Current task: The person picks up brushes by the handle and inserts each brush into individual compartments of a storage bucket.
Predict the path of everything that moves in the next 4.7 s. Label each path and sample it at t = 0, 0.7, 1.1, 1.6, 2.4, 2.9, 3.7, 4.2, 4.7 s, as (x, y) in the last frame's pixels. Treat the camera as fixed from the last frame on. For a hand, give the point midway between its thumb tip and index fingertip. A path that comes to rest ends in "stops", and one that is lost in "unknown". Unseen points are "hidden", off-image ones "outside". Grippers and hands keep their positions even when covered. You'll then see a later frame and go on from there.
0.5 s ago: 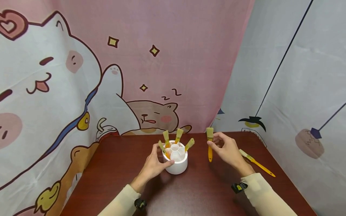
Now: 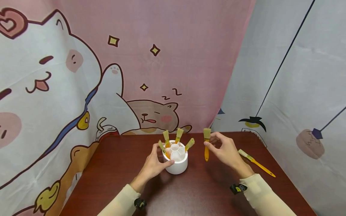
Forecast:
yellow-handled paintbrush: (207, 145) (202, 145) (199, 146) (195, 147) (185, 148) (181, 148) (178, 151) (177, 152) (177, 156)
right hand: (210, 142) (205, 144) (203, 145) (198, 146) (189, 148) (183, 148) (180, 151) (180, 154) (181, 159)

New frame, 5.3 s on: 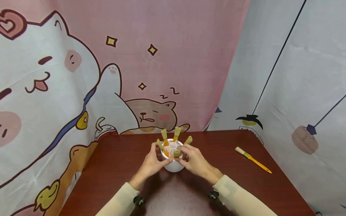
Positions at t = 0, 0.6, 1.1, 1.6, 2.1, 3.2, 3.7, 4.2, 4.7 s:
yellow-handled paintbrush: (176, 155) (175, 155) (175, 155) (175, 155) (176, 155) (169, 155) (168, 154) (166, 154) (165, 154)
yellow-handled paintbrush: (254, 160) (254, 160) (254, 160) (254, 160) (254, 160) (254, 160) (254, 160) (254, 160) (238, 149)
right hand: (180, 159) (181, 158) (187, 158) (193, 157) (201, 156) (221, 150) (228, 148) (237, 146) (246, 148)

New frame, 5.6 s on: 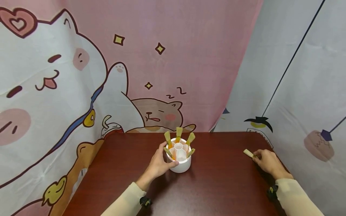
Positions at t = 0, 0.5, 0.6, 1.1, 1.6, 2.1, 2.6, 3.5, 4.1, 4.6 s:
yellow-handled paintbrush: (251, 155) (252, 156) (251, 156) (249, 155) (245, 150) (238, 146) (231, 146) (222, 148) (220, 152) (213, 155)
right hand: (259, 157) (257, 158) (257, 158) (255, 157) (250, 153) (242, 149) (234, 148) (226, 151) (221, 152) (215, 154)

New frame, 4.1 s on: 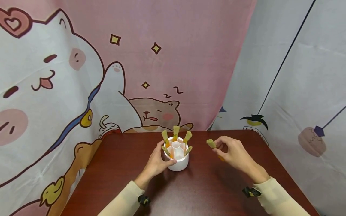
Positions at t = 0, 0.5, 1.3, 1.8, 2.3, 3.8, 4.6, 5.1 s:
yellow-handled paintbrush: (215, 148) (208, 150) (193, 155) (187, 155) (183, 157) (179, 157) (174, 156) (174, 156)
right hand: (218, 149) (212, 152) (196, 157) (190, 158) (186, 159) (184, 158) (182, 158) (186, 160)

